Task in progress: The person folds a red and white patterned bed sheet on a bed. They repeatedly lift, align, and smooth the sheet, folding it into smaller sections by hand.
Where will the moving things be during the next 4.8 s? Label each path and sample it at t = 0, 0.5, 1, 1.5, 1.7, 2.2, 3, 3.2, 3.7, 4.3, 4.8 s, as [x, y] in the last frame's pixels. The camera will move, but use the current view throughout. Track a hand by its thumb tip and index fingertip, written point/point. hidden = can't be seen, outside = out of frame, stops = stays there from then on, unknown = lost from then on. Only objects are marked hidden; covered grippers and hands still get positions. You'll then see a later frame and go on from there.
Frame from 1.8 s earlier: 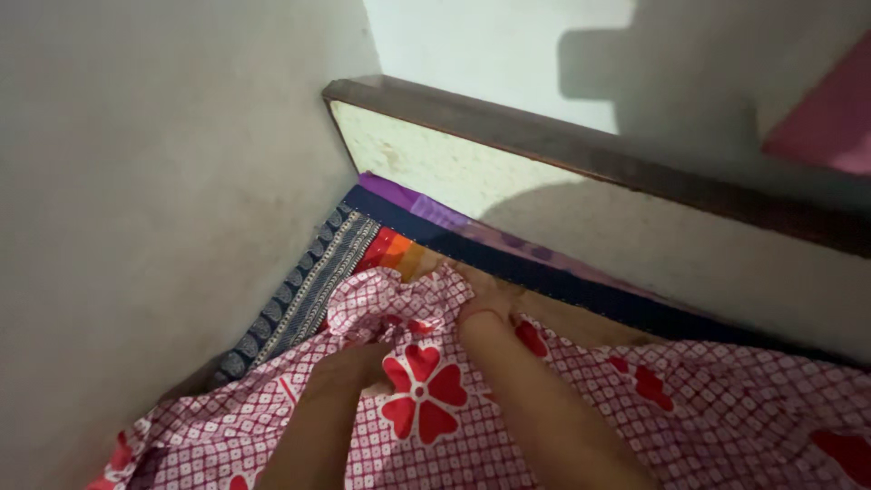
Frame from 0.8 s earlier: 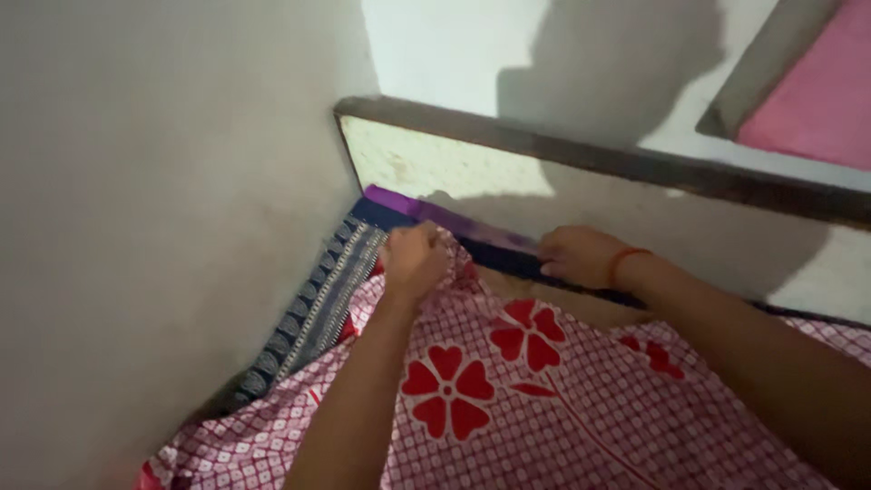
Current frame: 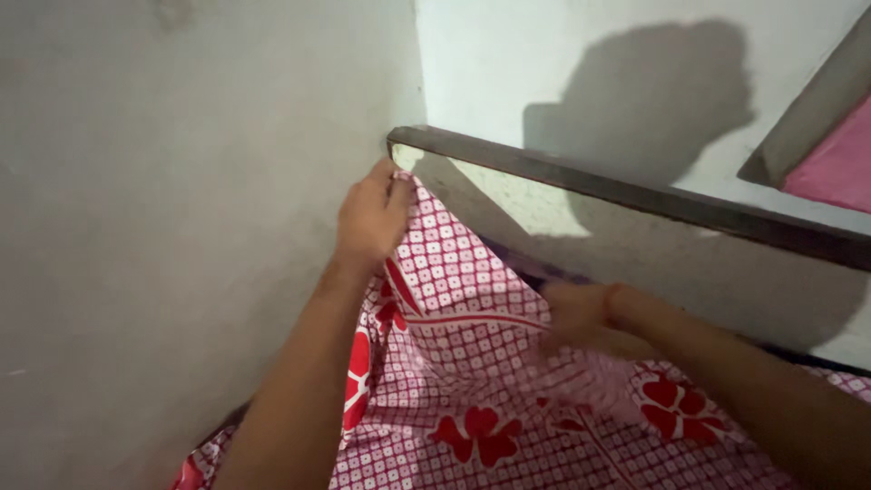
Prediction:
red and white floral bed sheet: [490, 374] [521, 375] [520, 354] [510, 356] [508, 353] [502, 347] [491, 333] [486, 337] [495, 350] [547, 384] [628, 410]
left hand: [404, 177]/[403, 181] [349, 242]/[349, 239] [329, 188]/[326, 193] [357, 196]/[353, 178] [364, 207]/[357, 179] [374, 209]/[361, 197] [401, 208]/[381, 193] [408, 219]/[389, 215] [414, 238]/[382, 225] [535, 371]/[550, 311] [530, 363]/[546, 326]
right hand: [536, 353]/[522, 328] [658, 261]/[670, 255] [660, 264]/[668, 262] [635, 275]/[626, 280] [622, 274]/[611, 271] [607, 282]/[599, 267] [581, 323]/[556, 295] [587, 327]/[559, 293] [575, 322]/[555, 285] [576, 308]/[553, 285] [778, 379]/[778, 362]

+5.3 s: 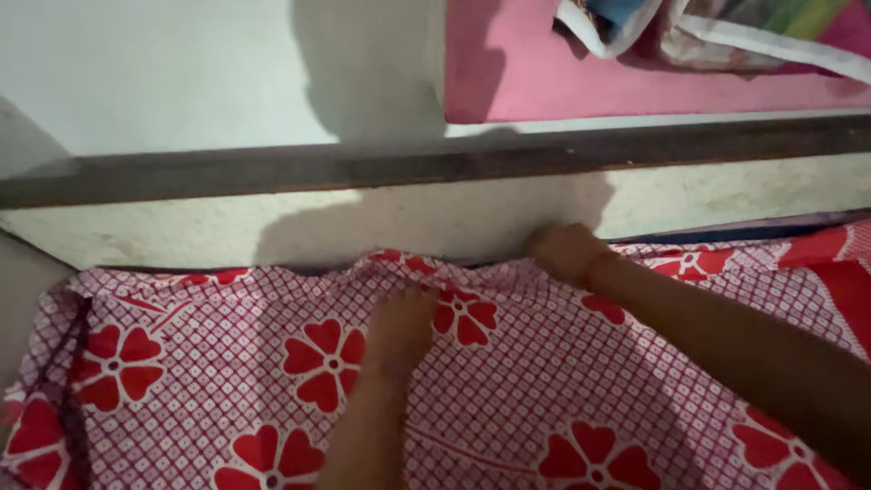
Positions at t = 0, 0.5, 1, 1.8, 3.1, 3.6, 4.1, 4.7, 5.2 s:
red and white floral bed sheet: [456, 374] [461, 367] [469, 377] [413, 370] [413, 364] [323, 404] [335, 378] stops
left hand: [418, 314]/[421, 302] [425, 314]/[426, 287] [426, 311]/[430, 282] [325, 415]/[288, 362] [244, 393]/[207, 320] [212, 373]/[175, 307] [205, 356]/[164, 304] [166, 302]/[145, 280] [152, 291]/[151, 283]
right hand: [548, 257]/[545, 253] [569, 287]/[570, 256] [552, 276]/[559, 276] [367, 396]/[349, 383] [348, 404]/[286, 335] [350, 420]/[276, 337] [364, 371]/[390, 306] [379, 341]/[378, 304] [378, 348]/[373, 303]

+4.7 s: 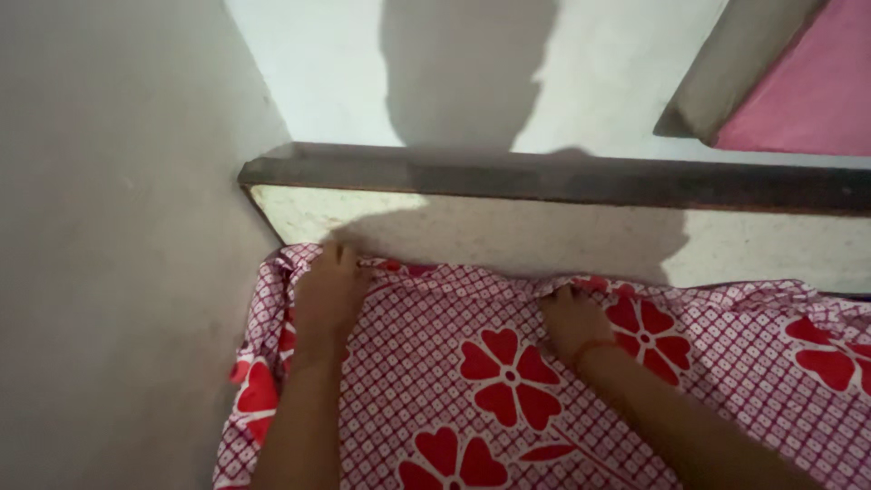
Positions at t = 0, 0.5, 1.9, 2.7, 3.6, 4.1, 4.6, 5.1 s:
left hand: [367, 272]/[351, 248] [350, 259]/[348, 251] [312, 248]/[315, 253] [359, 302]/[338, 308] [373, 304]/[340, 300] [371, 324]/[349, 282] [357, 334]/[343, 271] [340, 317]/[298, 282]
right hand: [547, 348]/[547, 308] [545, 355]/[543, 307] [524, 346]/[531, 288] [524, 344]/[538, 300] [512, 328]/[527, 291] [495, 339]/[516, 294] [514, 359]/[521, 305] [505, 345]/[532, 298]

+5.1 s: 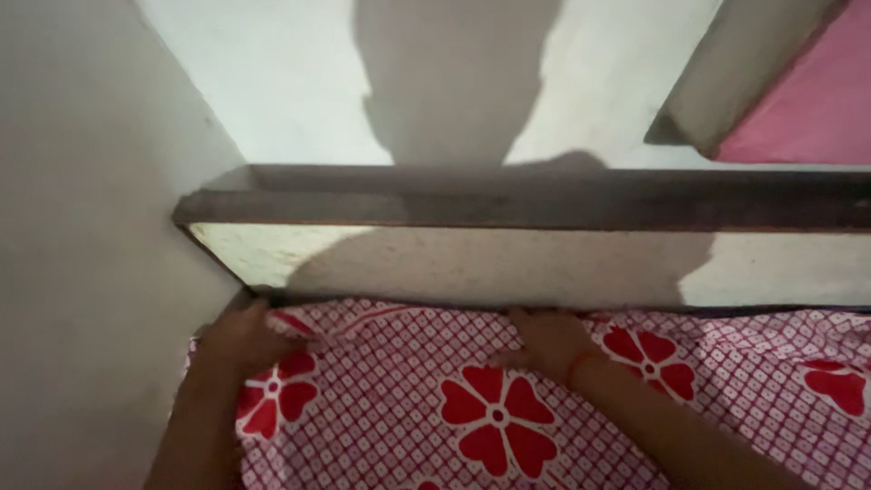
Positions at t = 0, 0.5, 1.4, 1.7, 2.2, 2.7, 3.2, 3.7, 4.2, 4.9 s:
red and white floral bed sheet: [498, 406] [497, 408] [531, 431] [573, 414] [617, 424] [657, 417] outside outside [825, 466] [830, 472]
left hand: [312, 346]/[265, 311] [348, 336]/[307, 283] [478, 355]/[467, 313] [514, 409]/[518, 336] [545, 368]/[527, 309] [534, 393]/[496, 320] [621, 396]/[630, 350] [679, 435]/[690, 380] [723, 442]/[724, 363] [685, 376]/[693, 350]
right hand: [488, 366]/[514, 313] [484, 382]/[474, 331] [522, 408]/[504, 337] [645, 405]/[658, 331] [686, 411]/[736, 337] [673, 419]/[705, 338] [764, 392]/[790, 355] [783, 387]/[816, 350] [801, 432]/[815, 363] [836, 397]/[869, 368]

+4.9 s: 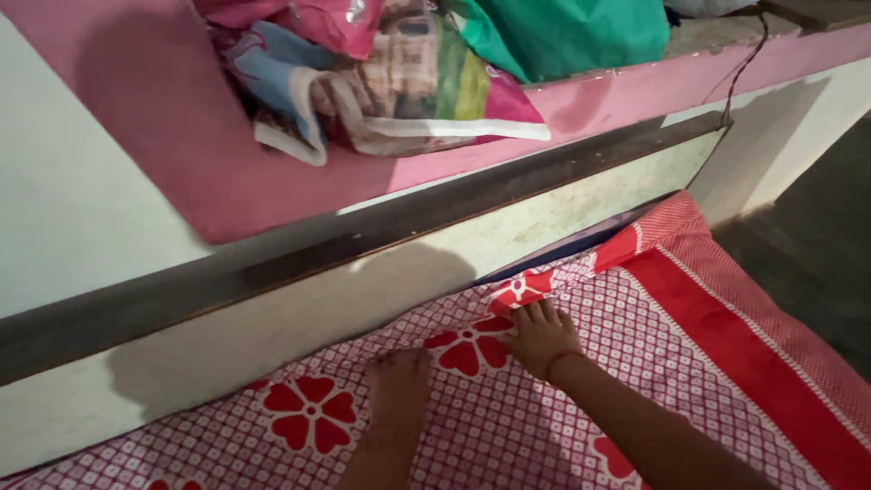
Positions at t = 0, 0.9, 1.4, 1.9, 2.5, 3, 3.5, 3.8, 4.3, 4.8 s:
red and white floral bed sheet: [517, 395] [532, 382] [528, 371] [525, 371] [527, 374] [521, 377] [525, 387] [524, 386] [529, 376] [539, 374]
left hand: [417, 374]/[418, 349] [438, 397]/[429, 328] [444, 395]/[431, 334] [470, 386]/[437, 327] [468, 392]/[435, 317] [475, 391]/[436, 321] [480, 369]/[439, 314] [473, 365]/[439, 318] [495, 363]/[454, 324] [501, 357]/[465, 320]
right hand: [501, 340]/[517, 309] [496, 324]/[514, 300] [516, 269]/[512, 284] [526, 262]/[522, 273] [515, 285]/[507, 286] [509, 323]/[507, 320] [500, 319]/[508, 324] [505, 330]/[503, 323] [497, 322]/[515, 320] [511, 346]/[515, 319]

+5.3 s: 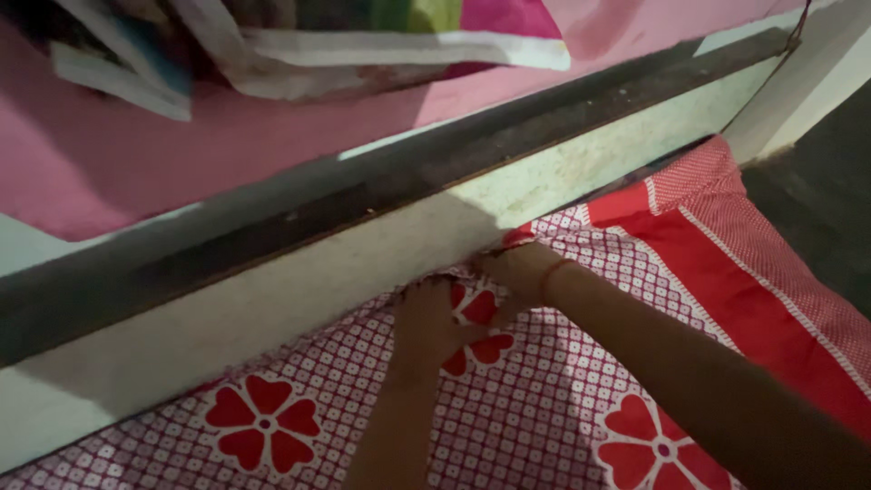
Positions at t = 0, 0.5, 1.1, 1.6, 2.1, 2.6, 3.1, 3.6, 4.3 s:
red and white floral bed sheet: [531, 361] [517, 371] [515, 374] [510, 377] [515, 370] [535, 373] [546, 378] [582, 381] [603, 362]
left hand: [496, 338]/[450, 293] [468, 360]/[437, 297] [411, 341]/[397, 308] [326, 324]/[314, 322] [460, 348]/[451, 313] [473, 342]/[477, 288] [480, 340]/[465, 299] [489, 341]/[481, 306] [469, 333]/[441, 294]
right hand: [500, 331]/[479, 271] [526, 340]/[512, 284] [546, 341]/[526, 284] [548, 336]/[532, 288] [510, 308]/[522, 266] [514, 322]/[533, 245] [510, 327]/[508, 249] [521, 314]/[520, 249] [566, 341]/[558, 254]

